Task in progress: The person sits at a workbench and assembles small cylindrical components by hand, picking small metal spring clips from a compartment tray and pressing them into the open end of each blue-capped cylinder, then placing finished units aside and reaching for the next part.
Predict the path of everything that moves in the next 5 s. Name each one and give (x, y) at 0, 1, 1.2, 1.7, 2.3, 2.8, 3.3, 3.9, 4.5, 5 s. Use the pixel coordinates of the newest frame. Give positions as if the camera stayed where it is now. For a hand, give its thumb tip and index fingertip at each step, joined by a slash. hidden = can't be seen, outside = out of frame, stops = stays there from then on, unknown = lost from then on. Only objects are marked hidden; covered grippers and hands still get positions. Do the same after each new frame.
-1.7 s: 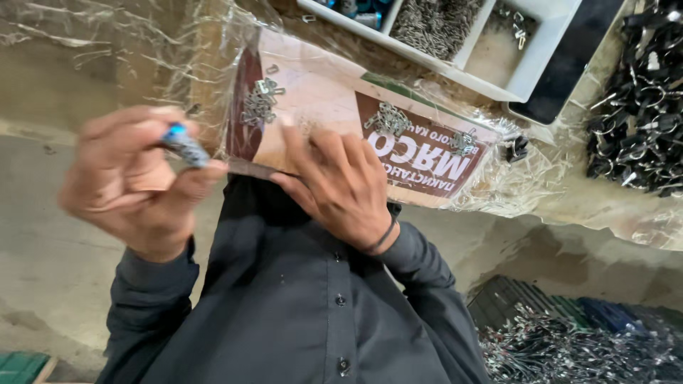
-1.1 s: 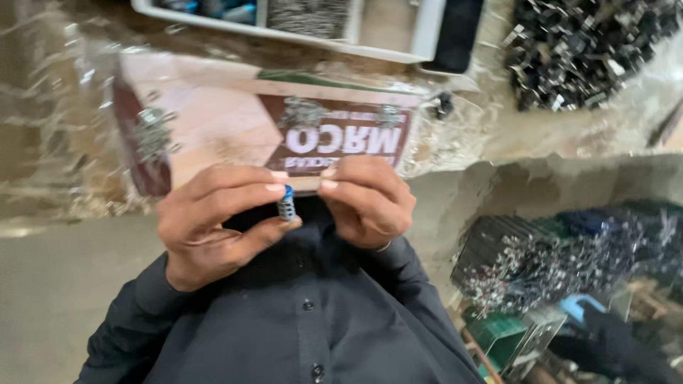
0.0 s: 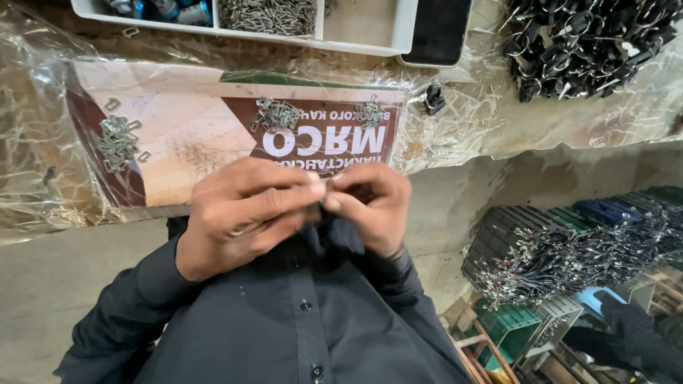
blue-capped metal lock cylinder: (318, 203) (309, 195) (301, 194) (288, 200) (234, 188) (281, 201) (279, 196) (255, 196) (295, 208) (290, 198)
left hand: (304, 215)/(316, 190) (307, 211)/(303, 173) (299, 212)/(293, 177) (286, 214)/(287, 187) (243, 204)/(221, 169) (281, 218)/(273, 186) (281, 211)/(273, 178) (260, 213)/(241, 174) (295, 221)/(285, 188) (290, 214)/(281, 179)
right hand: (329, 190)/(340, 174) (332, 193)/(346, 189) (314, 197)/(328, 195) (310, 202)/(313, 178) (286, 197)/(315, 151) (314, 204)/(323, 203) (297, 191)/(317, 192) (286, 169)/(296, 127) (317, 199)/(325, 190) (304, 209)/(311, 201)

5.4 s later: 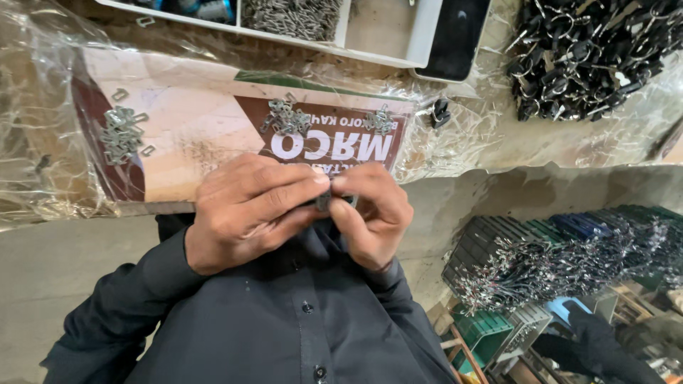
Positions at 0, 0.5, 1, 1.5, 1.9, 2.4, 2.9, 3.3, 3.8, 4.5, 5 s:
blue-capped metal lock cylinder: (323, 197) (316, 197) (332, 208) (328, 211) (325, 204) (333, 199) (340, 182) (338, 178) (319, 193) (297, 172) (294, 173)
black-headed key on a ring: (440, 112) (440, 112) (440, 112) (440, 112) (440, 112) (440, 112) (445, 139) (385, 185) (364, 190) (328, 170) (330, 169)
left hand: (318, 204)/(321, 179) (316, 215)/(310, 177) (327, 223)/(326, 188) (319, 224)/(323, 189) (315, 217)/(321, 185) (321, 208)/(340, 188) (337, 188)/(347, 172) (336, 186)/(346, 169) (306, 197)/(326, 185) (297, 177)/(302, 158) (296, 182)/(293, 162)
right hand: (328, 200)/(336, 184) (322, 189)/(354, 150) (344, 220)/(355, 214) (336, 211)/(344, 208) (344, 205)/(356, 191) (388, 216)/(388, 185) (443, 146)/(450, 132) (390, 188)/(393, 170) (371, 197)/(374, 180) (314, 195)/(346, 150) (343, 183)/(371, 147)

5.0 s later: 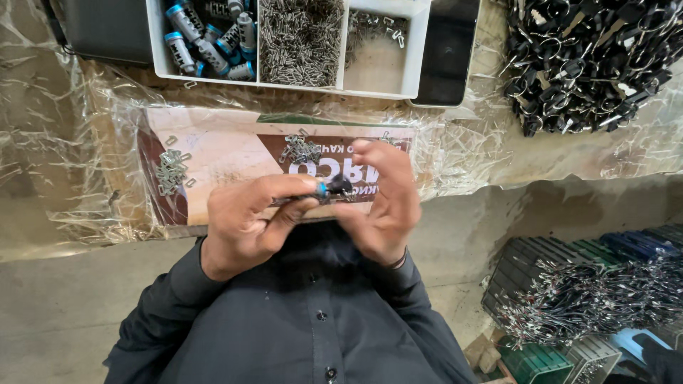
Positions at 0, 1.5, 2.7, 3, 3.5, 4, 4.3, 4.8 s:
blue-capped metal lock cylinder: hidden hidden hidden hidden (294, 136) (277, 41) outside outside
black-headed key on a ring: hidden outside (474, 115) (481, 109) stops
left hand: (309, 200)/(304, 183) (280, 159)/(272, 144) (253, 49)/(256, 10) (238, 36)/(234, 12) (299, 165)/(302, 100) (289, 64)/outside (268, 21)/outside (265, 12)/outside
right hand: (347, 198)/(369, 165) outside (492, 135)/(504, 128) (384, 189)/(388, 179) (313, 119)/(301, 85) (294, 55)/(318, 19) outside outside

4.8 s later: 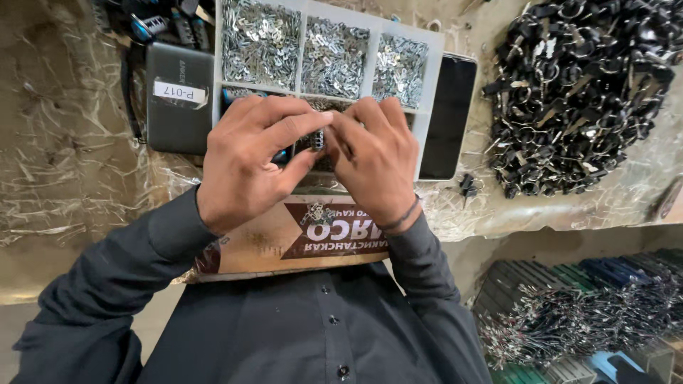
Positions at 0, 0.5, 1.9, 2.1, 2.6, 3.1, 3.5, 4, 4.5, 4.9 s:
blue-capped metal lock cylinder: (318, 139) (311, 133) (313, 138) (312, 138) (314, 142) hidden hidden hidden (302, 142) (310, 147)
left hand: (308, 154)/(323, 117) (307, 148)/(310, 114) (306, 154)/(309, 119) (307, 153)/(308, 120) (306, 151)/(313, 125) (307, 152)/(320, 125) (309, 148)/(316, 118) (299, 160)/(317, 130) (298, 152)/(302, 123) (301, 155)/(305, 128)
right hand: (331, 131)/(332, 119) (335, 128)/(338, 120) (338, 130)/(340, 115) (337, 132)/(341, 121) (335, 138)/(334, 132) (346, 132)/(341, 131) (333, 137)/(334, 129) (330, 140)/(339, 141) (332, 126)/(337, 115) (326, 132)/(329, 122)

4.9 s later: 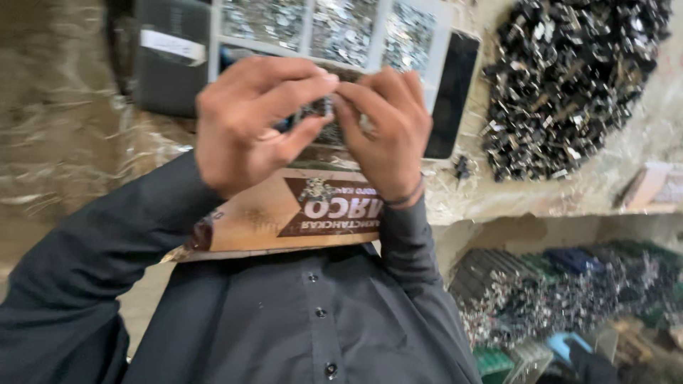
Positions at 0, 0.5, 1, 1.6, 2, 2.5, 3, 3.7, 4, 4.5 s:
left hand: (314, 117)/(323, 84) (315, 119)/(325, 81) (314, 116)/(325, 77) (316, 112)/(314, 82) (313, 111)/(316, 84) (315, 115)/(313, 87) (317, 123)/(308, 91) (312, 121)/(306, 89) (317, 119)/(309, 94) (316, 122)/(313, 97)
right hand: (338, 96)/(343, 84) (341, 95)/(346, 87) (335, 95)/(339, 81) (337, 101)/(336, 99) (334, 101)/(336, 103) (340, 95)/(338, 109) (349, 101)/(367, 92) (350, 105)/(355, 98) (334, 113)/(336, 107) (332, 112)/(346, 99)

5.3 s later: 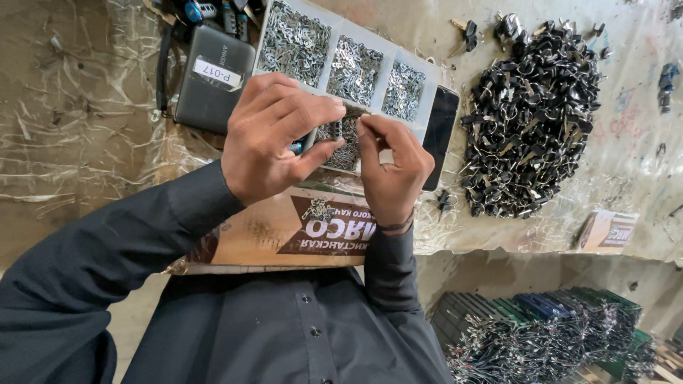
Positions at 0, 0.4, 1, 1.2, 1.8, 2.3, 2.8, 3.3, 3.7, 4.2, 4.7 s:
blue-capped metal lock cylinder: (335, 128) (335, 131) (336, 135) (333, 133) (336, 183) (347, 276) (160, 309) (297, 314) (349, 303) (345, 292) (341, 287)
left hand: (335, 140)/(337, 114) (333, 144)/(333, 116) (336, 146)/(334, 121) (331, 141)/(334, 121) (334, 195)/(345, 174) (332, 276)/(354, 263) (184, 317)/(133, 302) (294, 326)/(300, 298) (341, 314)/(358, 291) (338, 305)/(352, 278) (332, 295)/(348, 273)
right hand: (363, 127)/(370, 119) (354, 129)/(364, 124) (354, 135)/(367, 132) (346, 138)/(360, 132) (335, 198)/(348, 177) (369, 289)/(374, 264) (247, 281)/(253, 247) (328, 309)/(330, 306) (365, 284)/(373, 281) (347, 282)/(359, 284) (347, 274)/(350, 271)

